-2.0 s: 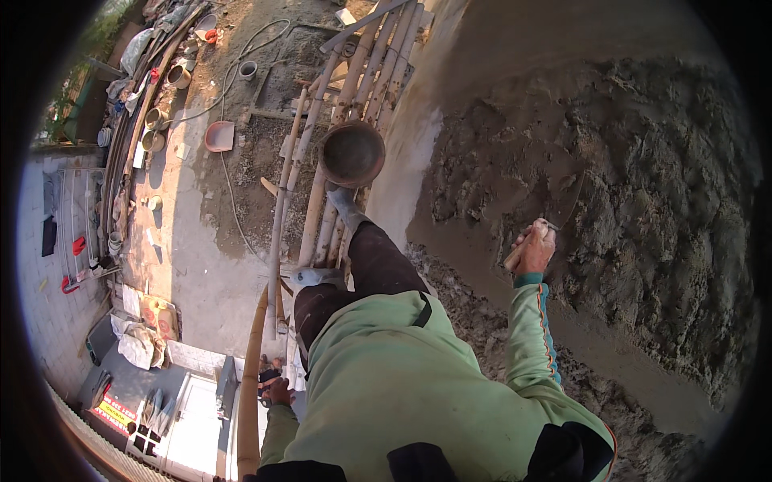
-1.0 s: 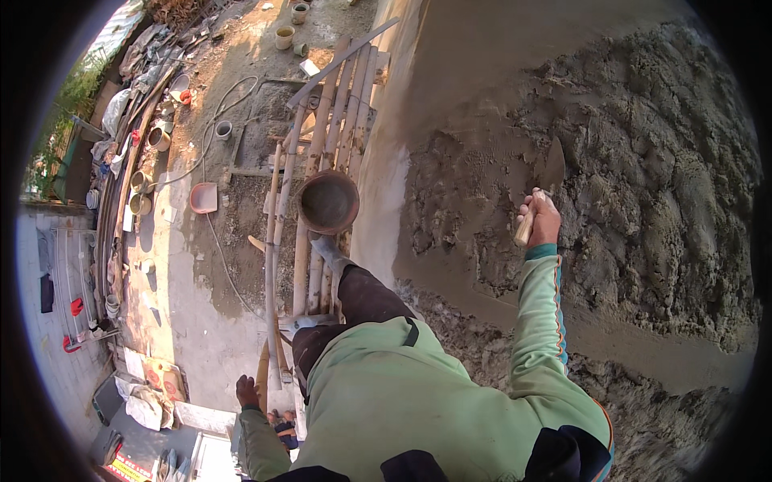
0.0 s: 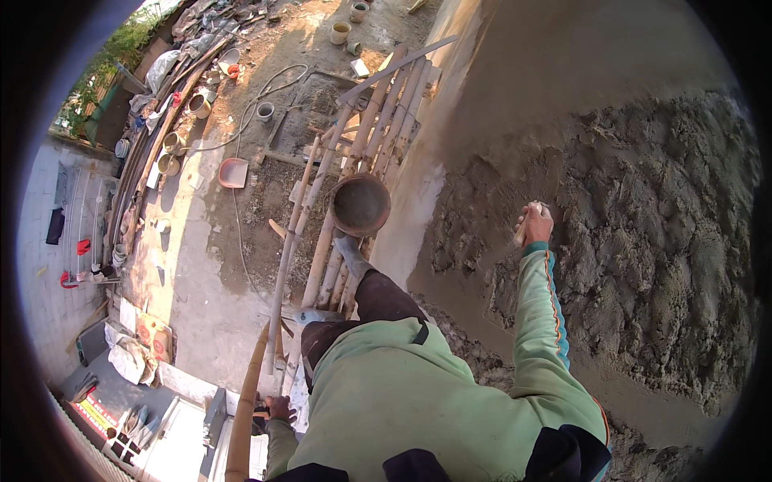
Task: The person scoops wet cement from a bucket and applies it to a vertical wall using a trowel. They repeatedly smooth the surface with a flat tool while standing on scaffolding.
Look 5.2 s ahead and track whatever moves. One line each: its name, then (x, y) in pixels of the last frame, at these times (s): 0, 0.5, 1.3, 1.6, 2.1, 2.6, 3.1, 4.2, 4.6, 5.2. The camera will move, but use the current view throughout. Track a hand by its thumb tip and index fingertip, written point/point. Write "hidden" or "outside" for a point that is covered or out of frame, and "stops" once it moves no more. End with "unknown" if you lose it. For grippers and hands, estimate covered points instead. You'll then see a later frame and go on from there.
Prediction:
pointed steel trowel with wooden handle: (539, 199) (563, 182) (556, 162) (565, 215) (437, 337) (467, 305) (460, 285) (456, 328) (443, 312) (463, 303)
left hand: (291, 402)/(289, 397) (237, 344)/(233, 338) (236, 342)/(232, 334) (259, 347)/(255, 341) (258, 336)/(260, 331) (273, 349)/(271, 342) (252, 395)/(248, 389) (278, 370)/(275, 362) (249, 381)/(248, 376) (290, 384)/(286, 379)
right hand: (531, 204)/(532, 205) (566, 184)/(562, 186) (556, 165)/(553, 166) (555, 218)/(553, 218) (428, 346)/(425, 347) (458, 312)/(461, 311) (456, 288)/(453, 287) (446, 333)/(447, 333) (433, 315)/(438, 314) (449, 306)/(451, 310)

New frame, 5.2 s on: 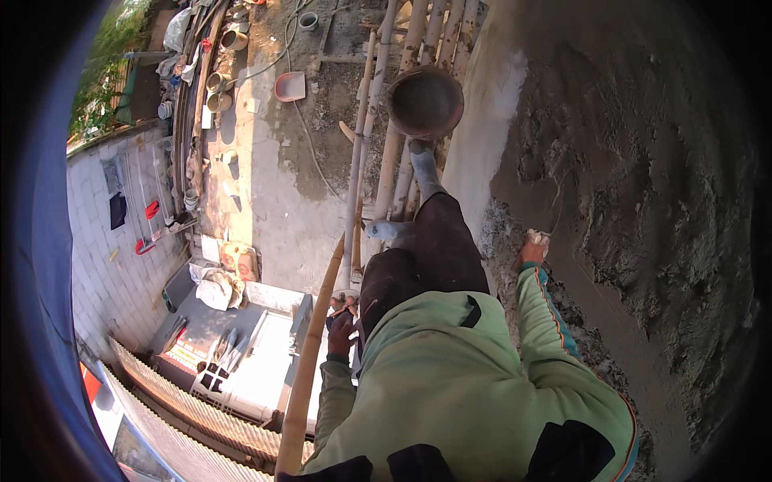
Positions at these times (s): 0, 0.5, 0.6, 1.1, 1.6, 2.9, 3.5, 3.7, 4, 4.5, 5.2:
pointed steel trowel with wooden handle: (549, 229) (457, 110) (451, 112) (426, 125) (491, 275) (574, 254) (564, 305) (538, 287) (578, 300) (475, 160) (444, 125)
left hand: (352, 322)/(350, 314) (403, 281)/(383, 265) (400, 280)/(379, 264) (388, 277)/(369, 260) (338, 256)/(328, 241) (311, 283)/(308, 274) (303, 282)/(299, 272) (309, 299)/(307, 287) (298, 279)/(295, 267) (385, 280)/(367, 261) (405, 267)/(381, 252)
right hand: (533, 231)/(535, 235) (465, 118)/(473, 116) (454, 112)/(459, 111) (423, 142)/(432, 137) (504, 305)/(498, 306) (553, 257)/(558, 259) (538, 309)/(536, 307) (522, 294)/(526, 293) (551, 302)/(556, 298) (485, 175)/(493, 176) (453, 134)/(445, 128)

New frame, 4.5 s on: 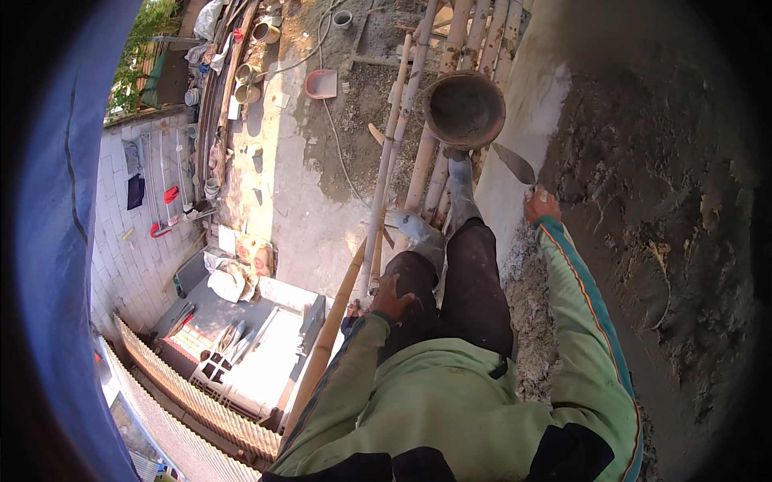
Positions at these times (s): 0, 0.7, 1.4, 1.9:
pointed steel trowel with wooden handle: (522, 175) (488, 133) (465, 171) (655, 414)
left hand: (412, 296)/(395, 273) (436, 285)/(411, 265) (408, 280)/(392, 256) (350, 248)/(337, 228)
right hand: (532, 192)/(539, 194) (496, 143)/(488, 137) (470, 203)/(477, 192) (637, 419)/(628, 416)

